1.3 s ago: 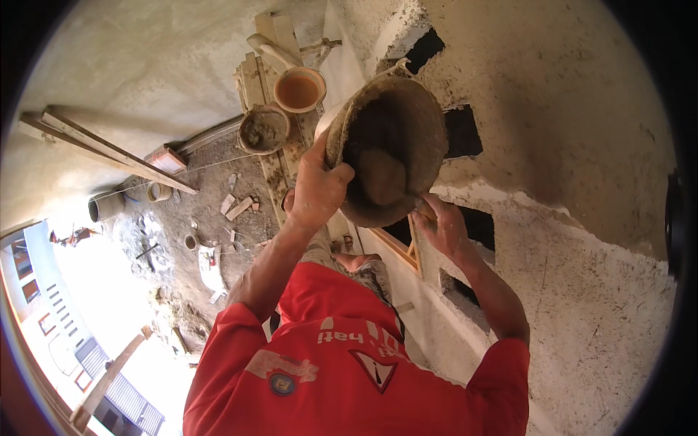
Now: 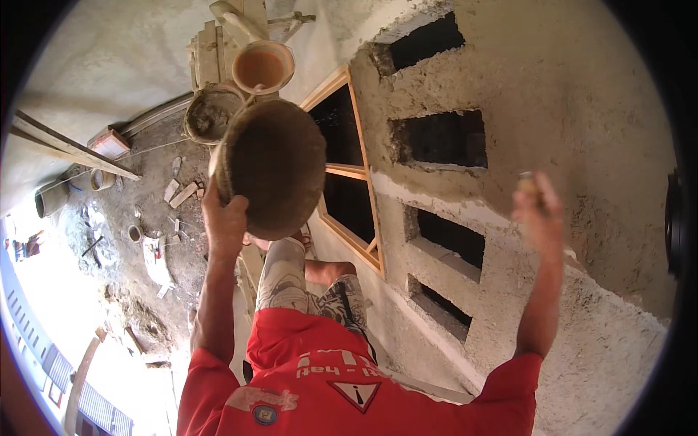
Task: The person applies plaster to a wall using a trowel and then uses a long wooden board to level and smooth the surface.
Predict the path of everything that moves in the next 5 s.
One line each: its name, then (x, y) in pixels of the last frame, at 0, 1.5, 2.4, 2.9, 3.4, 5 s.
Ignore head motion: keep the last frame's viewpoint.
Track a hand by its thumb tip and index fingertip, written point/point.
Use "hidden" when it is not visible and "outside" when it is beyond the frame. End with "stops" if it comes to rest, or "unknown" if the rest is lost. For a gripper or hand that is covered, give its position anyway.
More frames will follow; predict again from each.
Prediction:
dark mortar bucket: (269, 169) (279, 128) (325, 164) (311, 167) (291, 161) (258, 157)
wooden-handled trowel: (527, 187) (367, 135) (344, 199) (312, 189) (297, 164) (297, 164)
left hand: (242, 198)/(235, 167) (250, 160)/(245, 126) (289, 185)/(287, 155) (271, 191)/(269, 174) (270, 179)/(268, 175) (313, 274)/(326, 260)
right hand: (512, 192)/(519, 174) (422, 169)/(425, 137) (390, 224)/(392, 201) (352, 212)/(355, 184) (356, 317)/(361, 320) (432, 390)/(432, 387)

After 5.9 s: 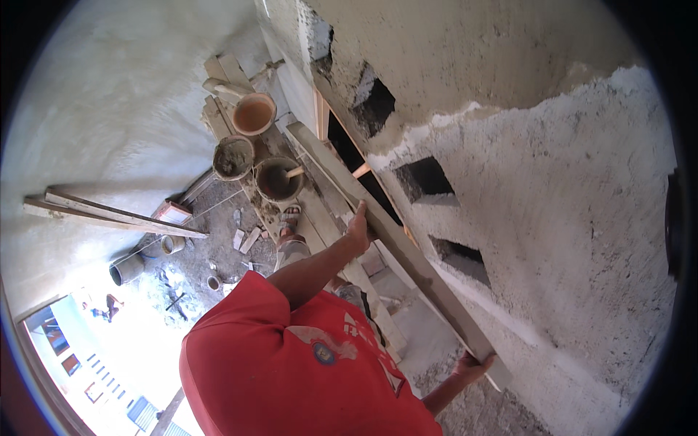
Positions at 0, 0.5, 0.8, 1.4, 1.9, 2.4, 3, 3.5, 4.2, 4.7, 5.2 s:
long wooden leveling board: (398, 246) (345, 148) (313, 101) (336, 81) (347, 72) (354, 50) (378, 42) (425, 68) (386, 244) (281, 199) (284, 202)
left hand: (362, 201)/(376, 209) (321, 152)/(348, 149) (304, 123)/(325, 121) (334, 88)/(335, 90) (326, 66)/(330, 78) (330, 49)/(336, 61) (347, 36)/(355, 52) (399, 28)/(407, 49) (353, 160)/(371, 160) (283, 186)/(305, 171) (300, 184)/(317, 181)
right hand: (495, 358)/(494, 346) (485, 317)/(477, 306) (462, 289)/(460, 277) (438, 224)/(434, 218) (434, 215)/(430, 209) (454, 223)/(450, 214) (487, 249)/(482, 238) (526, 293)/(523, 280) (554, 374)/(561, 351) (467, 211)/(481, 178) (419, 215)/(465, 160)

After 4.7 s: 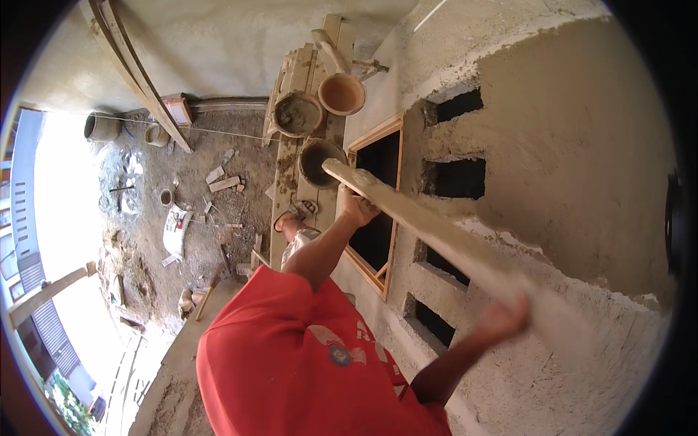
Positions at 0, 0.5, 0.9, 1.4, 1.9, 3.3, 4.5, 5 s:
long wooden leveling board: (442, 234) (448, 246) (440, 254) (468, 181) (460, 189) (494, 177) (519, 179) (559, 160)
left hand: (349, 184)/(374, 186) (357, 190)/(370, 197) (419, 193)/(416, 200) (470, 134)/(462, 136) (463, 145)/(455, 149) (497, 112)/(483, 117) (516, 88)/(503, 93) (545, 29)/(537, 33)
right hand: (520, 309)/(531, 294) (518, 302)/(543, 287) (472, 384)/(473, 374) (457, 326)/(452, 316) (454, 331)/(454, 322) (480, 332)/(477, 324) (484, 329)/(507, 319) (541, 291)/(564, 278)

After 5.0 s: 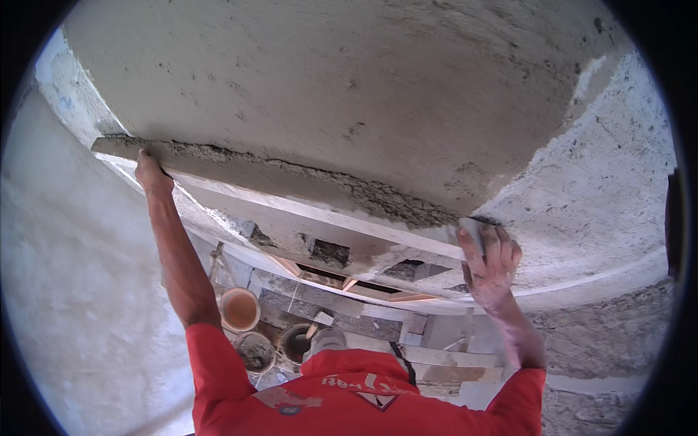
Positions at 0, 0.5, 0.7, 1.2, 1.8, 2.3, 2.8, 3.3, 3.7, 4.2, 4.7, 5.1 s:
long wooden leveling board: (294, 193) (335, 201) (313, 158) (324, 169) (311, 106) (328, 56) (350, 102) outside outside outside hidden hidden
left hand: (142, 146)/(152, 146) (181, 159)/(192, 157) (119, 122)/(131, 118) (151, 127)/(169, 131) (111, 94)/(122, 95) (94, 70)/(102, 66) (123, 72)/(140, 81) unknown
right hand: (469, 251)/(464, 226) (518, 267)/(522, 247) (514, 229)/(514, 201) (532, 254)/(537, 229) (561, 216)/(572, 175) (580, 161)/(586, 98) (591, 232)/(605, 203) unknown

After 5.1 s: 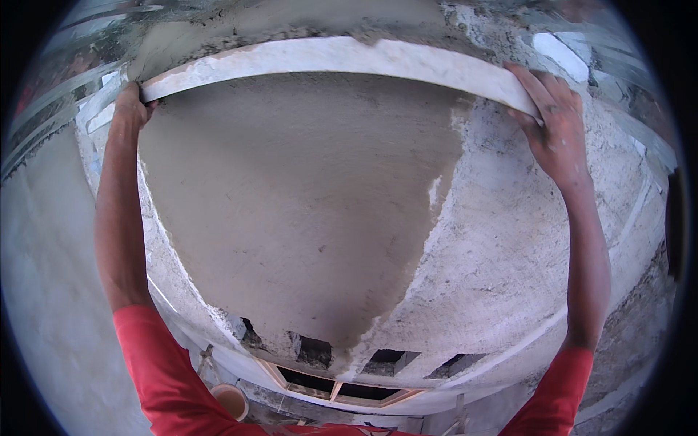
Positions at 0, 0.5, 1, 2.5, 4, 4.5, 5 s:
long wooden leveling board: (327, 56) (311, 30) (322, 278) outside outside outside outside
left hand: (136, 83)/(140, 86) (112, 67)/(120, 73) (129, 218)/(138, 226) outside unknown
right hand: (519, 110)/(510, 64) (513, 90)/(500, 37) (538, 304)/(535, 265) (422, 401)/(413, 378) (301, 421)/(299, 418) (314, 427)/(311, 421) (331, 429)/(329, 424)

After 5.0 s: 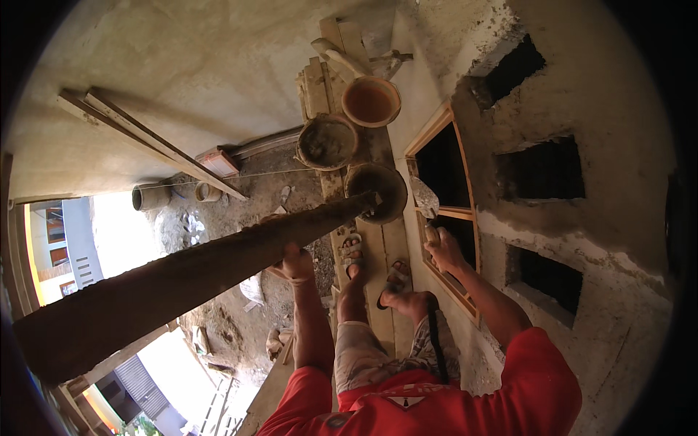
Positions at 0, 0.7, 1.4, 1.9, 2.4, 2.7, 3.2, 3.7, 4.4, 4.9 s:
wooden-handled trowel: (426, 207) (429, 187) (367, 317) (380, 242) (403, 205) (362, 224) (389, 184) (389, 195) (421, 212) (421, 212)
long wooden leveling board: (218, 267) (199, 240) (226, 280) (261, 294) (251, 248) (260, 266) (257, 263) (275, 274) (190, 342) (613, 265)
left hand: (286, 239)/(281, 228) (322, 230)/(314, 208) (348, 246)/(338, 211) (353, 263)/(337, 224) (254, 291)/(256, 205) (238, 365)/(226, 230) (196, 315)/(204, 237) (126, 386)/(135, 342) unknown
right hand: (428, 241)/(433, 234) (434, 280)/(436, 237) (390, 411)/(392, 361) (382, 293)/(388, 260) (400, 241)/(403, 224) (382, 284)/(382, 250) (414, 238)/(409, 208) (402, 219)/(400, 214) (437, 298)/(457, 260) (556, 418)/(575, 411)

